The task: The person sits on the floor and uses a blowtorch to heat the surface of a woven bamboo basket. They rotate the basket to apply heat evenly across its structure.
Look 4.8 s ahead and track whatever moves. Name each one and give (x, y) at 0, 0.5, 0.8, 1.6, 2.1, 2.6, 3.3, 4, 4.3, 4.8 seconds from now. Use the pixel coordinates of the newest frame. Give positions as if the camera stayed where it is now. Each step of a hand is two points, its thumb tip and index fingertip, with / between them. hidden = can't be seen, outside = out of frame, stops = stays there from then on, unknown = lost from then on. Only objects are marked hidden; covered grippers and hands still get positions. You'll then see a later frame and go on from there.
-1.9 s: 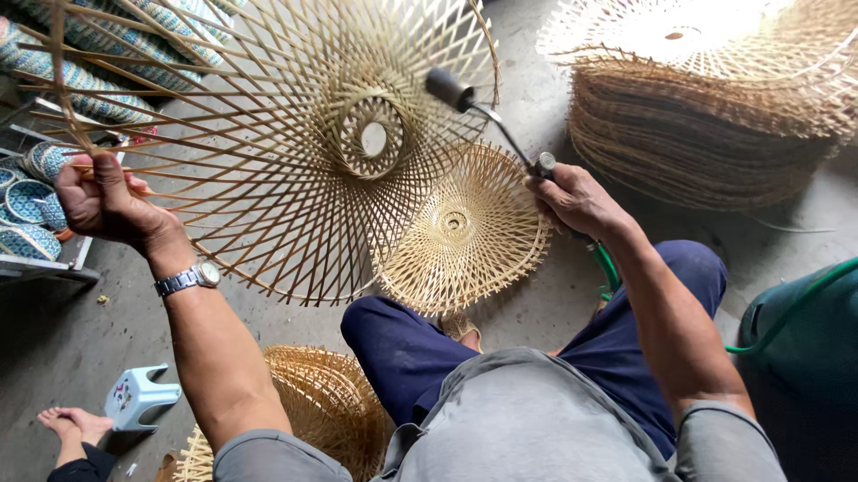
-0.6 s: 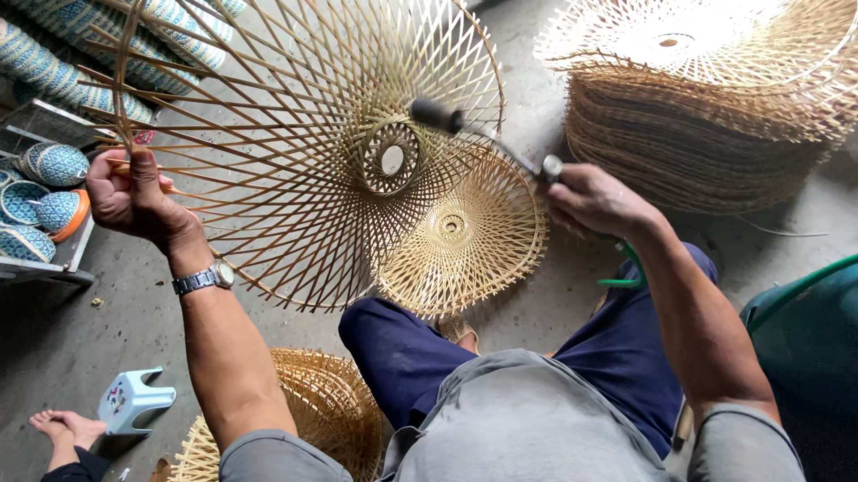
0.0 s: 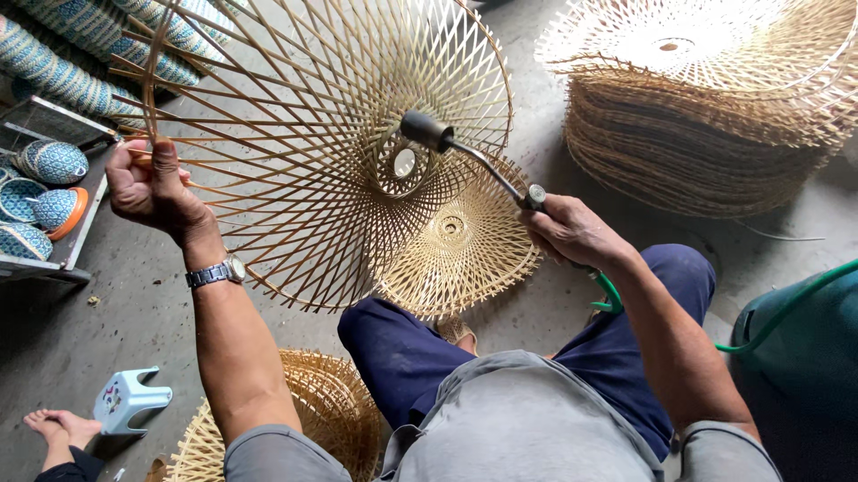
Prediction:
open-weave round bamboo basket: (365, 151) (379, 156) (397, 149) (398, 166) (374, 160) (375, 155) (391, 133) (379, 165) (373, 175) (354, 169)
gas blowtorch with green hose: (499, 177) (515, 136) (488, 119) (455, 143) (444, 82) (451, 162) (456, 230) (455, 246) (458, 257) (459, 269)
left hand: (161, 140)/(149, 150) (198, 136)/(183, 145) (236, 122)/(219, 130) (284, 117)/(269, 114) (266, 135)/(264, 131) (264, 104)/(268, 115) (289, 124)/(291, 126) (304, 166)/(307, 166) (284, 159)/(288, 157) (219, 140)/(219, 166)
right hand: (525, 208)/(535, 229) (529, 176)/(540, 200) (509, 156)/(518, 180) (475, 187)/(481, 204) (463, 121)/(463, 143) (471, 195)/(487, 218) (474, 266)/(495, 287) (480, 278)/(499, 295) (482, 289)/(499, 304) (487, 296)/(503, 309)

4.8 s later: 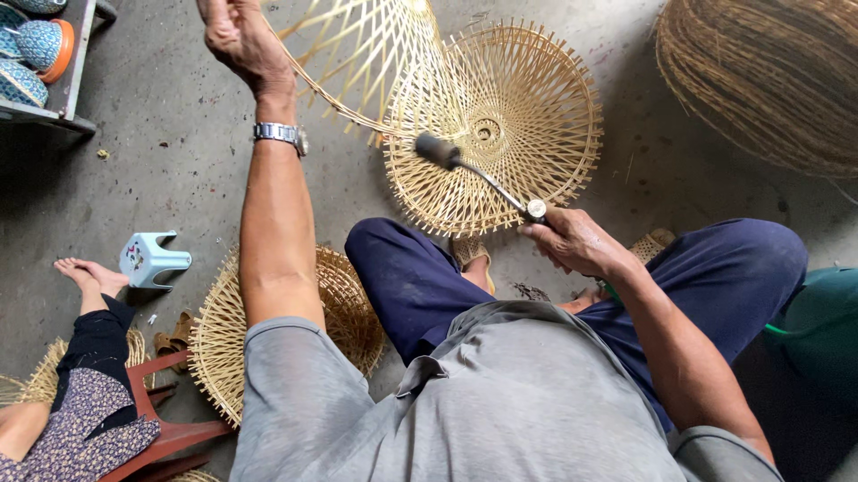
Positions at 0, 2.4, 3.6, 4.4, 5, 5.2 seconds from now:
open-weave round bamboo basket: (395, 51) (355, 15) outside (370, 1) (377, 36) (378, 33)
gas blowtorch with green hose: (501, 190) (533, 176) (584, 98) (560, 109) (548, 142) (549, 143)
left hand: outside/(236, 25) outside outside outside outside unknown
right hand: (527, 225)/(542, 242) (554, 210)/(576, 235) (583, 133)/(590, 163) (571, 150)/(576, 179) (570, 185)/(583, 212) (566, 191)/(581, 218)

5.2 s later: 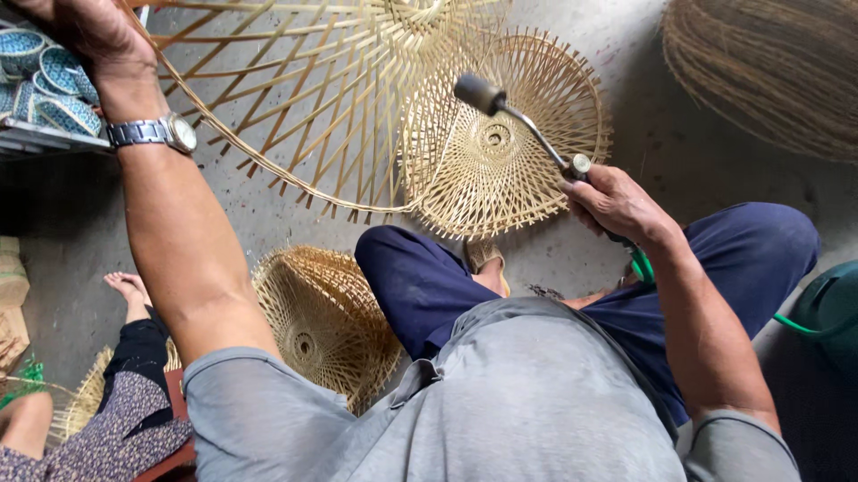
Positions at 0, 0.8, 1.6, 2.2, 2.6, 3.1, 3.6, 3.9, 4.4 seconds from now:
open-weave round bamboo basket: (372, 42) (376, 31) (400, 34) (420, 37) (448, 36) (456, 43) (448, 38) (443, 46) (452, 58)
gas blowtorch with green hose: (543, 138) (534, 139) (536, 134) (538, 127) (545, 110) (586, 79) (586, 88) (611, 92) (613, 37)
right hand: (562, 185)/(580, 212) (561, 184)/(582, 205) (563, 184)/(581, 187) (571, 171)/(581, 177) (583, 151)/(584, 163) (601, 134)/(608, 155) (603, 145)/(618, 170) (625, 142)/(634, 168) (634, 86)/(651, 122)

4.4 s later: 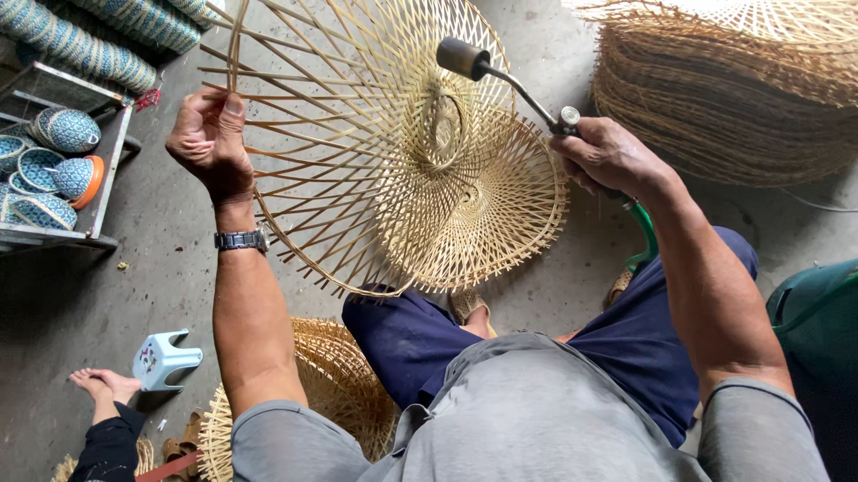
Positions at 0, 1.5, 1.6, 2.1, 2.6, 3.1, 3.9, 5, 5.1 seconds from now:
open-weave round bamboo basket: (405, 129) (393, 133) (395, 133) (386, 119) (384, 126) (392, 134) (398, 129) (388, 108) (383, 111)
gas blowtorch with green hose: (534, 103) (550, 110) (551, 112) (558, 94) (478, 110) (491, 107) (507, 40) (481, 182) (508, 180)
left hand: (234, 94)/(232, 95) (225, 110)/(221, 110) (227, 110)/(224, 109) (211, 117)/(208, 116) (230, 121)/(228, 119) (239, 123)/(238, 123) (241, 123)/(241, 121) (240, 115)/(239, 115) (228, 115)/(227, 114)
right hand: (557, 139)/(577, 166) (570, 142)/(590, 162) (570, 139)/(588, 158) (574, 132)/(578, 151) (509, 139)/(524, 159) (515, 147)/(532, 167) (520, 80)/(538, 105) (520, 209)/(528, 220) (537, 209)/(547, 221)

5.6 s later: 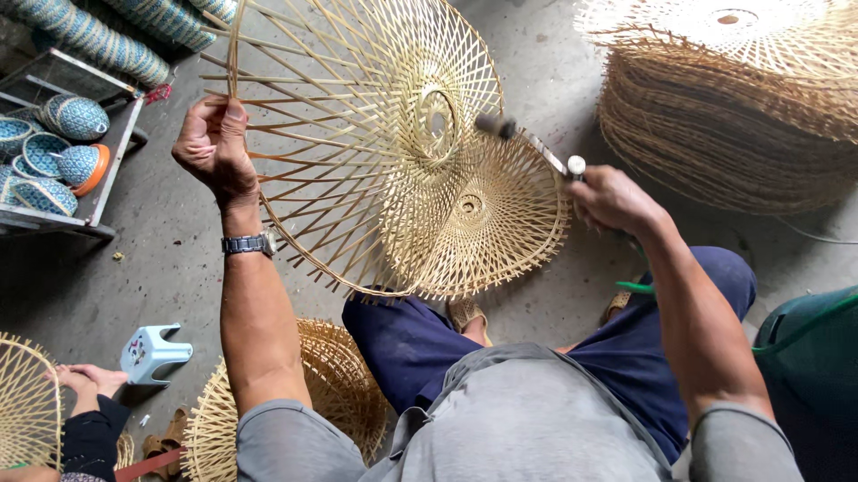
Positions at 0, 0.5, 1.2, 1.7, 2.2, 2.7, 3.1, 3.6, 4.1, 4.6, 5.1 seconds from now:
open-weave round bamboo basket: (397, 129) (418, 98) (442, 174) (466, 193) (429, 233) (435, 245) (453, 253) (451, 187) (436, 162) (432, 153) (411, 98)
gas blowtorch with green hose: (547, 153) (537, 119) (637, 44) (541, 118) (493, 162) (455, 197) (507, 177) (684, 160) (677, 159) (652, 162) (552, 127)
left hand: (237, 102)/(236, 102) (302, 73)/(298, 74) (427, 84)/(423, 44) (410, 142)/(389, 119) (485, 233)/(443, 218) (461, 243)/(421, 244) (396, 238)/(398, 250) (396, 86)/(391, 98) (369, 41)/(366, 57) (371, 59)/(364, 60) (304, 10)/(304, 13)
right hand: (564, 188)/(570, 203) (559, 166)/(557, 174) (594, 98)/(621, 92) (541, 178)/(564, 163) (502, 217)/(525, 203) (476, 247)/(497, 238) (513, 238)/(534, 232) (631, 220)/(646, 218) (634, 219)/(641, 216) (616, 220)/(621, 218) (554, 185)/(561, 187)

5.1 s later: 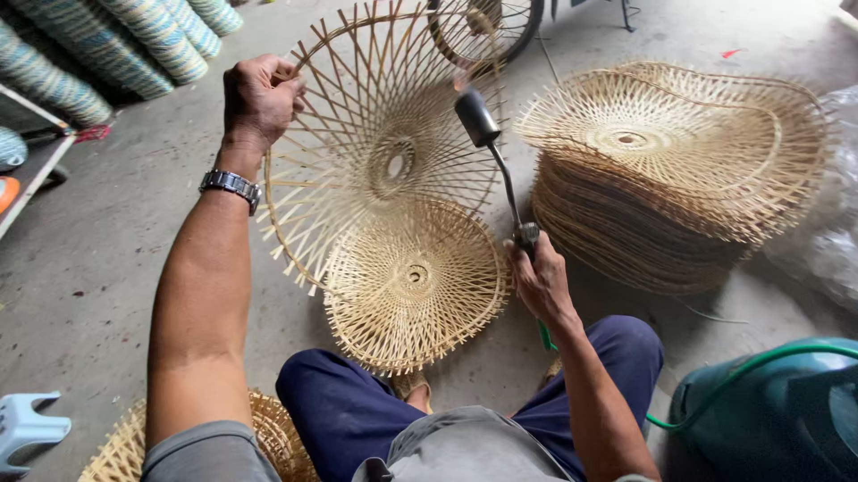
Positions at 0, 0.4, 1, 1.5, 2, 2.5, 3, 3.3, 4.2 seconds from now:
open-weave round bamboo basket: (389, 158) (400, 162) (389, 167) (367, 168) (357, 158) (338, 150) (325, 136) (327, 141) (333, 134)
gas blowtorch with green hose: (511, 194) (452, 144) (482, 128) (518, 118) (537, 114) (556, 130) (550, 145) (521, 135) (566, 130)
left hand: (302, 74)/(301, 76) (299, 77)/(298, 81) (279, 80)/(281, 83) (215, 88)/(215, 77) (178, 91)/(179, 84) (136, 94)/(132, 89) (99, 106)/(106, 94) (100, 110)/(102, 97) (105, 116)/(104, 104)
right hand: (513, 243)/(518, 245) (458, 207)/(471, 209) (492, 187)/(499, 190) (515, 174)/(521, 177) (533, 168)/(538, 177) (551, 177)/(557, 188) (544, 189)/(549, 202) (525, 178)/(528, 190) (554, 181)/(556, 193)

